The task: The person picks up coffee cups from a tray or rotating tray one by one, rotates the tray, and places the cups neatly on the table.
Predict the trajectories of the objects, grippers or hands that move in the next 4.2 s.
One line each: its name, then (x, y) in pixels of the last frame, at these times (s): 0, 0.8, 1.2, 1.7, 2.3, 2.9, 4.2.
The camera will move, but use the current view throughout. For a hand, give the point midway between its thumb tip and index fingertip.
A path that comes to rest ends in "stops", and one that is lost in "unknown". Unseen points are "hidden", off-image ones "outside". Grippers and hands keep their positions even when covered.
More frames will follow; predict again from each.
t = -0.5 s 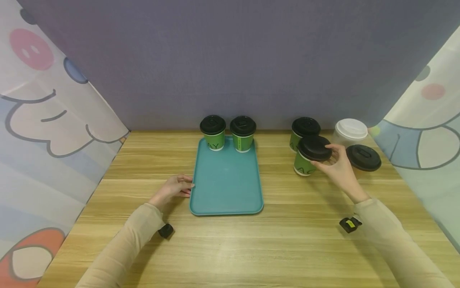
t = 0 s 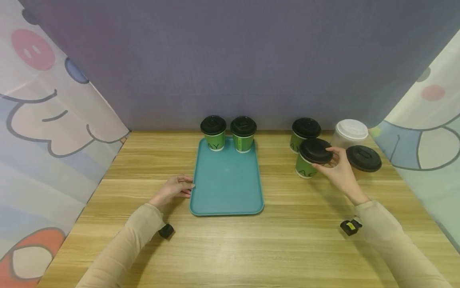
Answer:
right hand: (325, 157) (328, 154) (304, 153) (274, 145) (257, 133) (249, 131) (247, 129)

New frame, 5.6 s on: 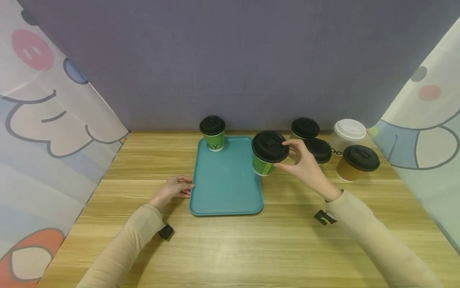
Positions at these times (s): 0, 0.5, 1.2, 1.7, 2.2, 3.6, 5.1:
green paper cup with black lid: (267, 153) (299, 169) (357, 184) (378, 188) (381, 192) stops
right hand: (282, 155) (318, 176) (385, 195) (405, 197) (401, 200) (408, 195) (239, 150)

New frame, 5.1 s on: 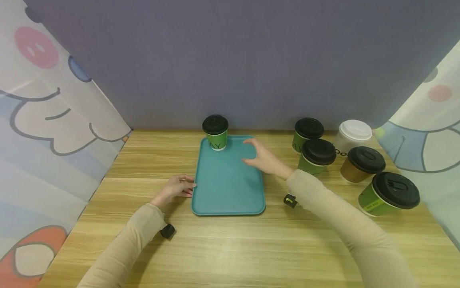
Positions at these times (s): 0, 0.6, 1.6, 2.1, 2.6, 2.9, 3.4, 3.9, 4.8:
green paper cup with black lid: (216, 132) (216, 132) (216, 133) (216, 132) (217, 128) (217, 128) (224, 136) (246, 146) (299, 173)
right hand: (242, 150) (227, 135) (216, 130) (216, 128) (215, 123) (215, 124) (224, 132) (245, 145) (302, 176)

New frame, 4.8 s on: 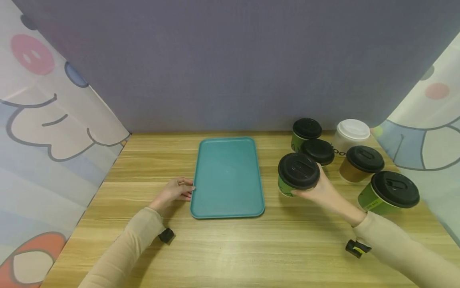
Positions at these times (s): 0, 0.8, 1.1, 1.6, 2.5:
green paper cup with black lid: (297, 174) (322, 187) (326, 189) stops
right hand: (300, 177) (321, 191) (325, 193) (327, 193) (345, 194)

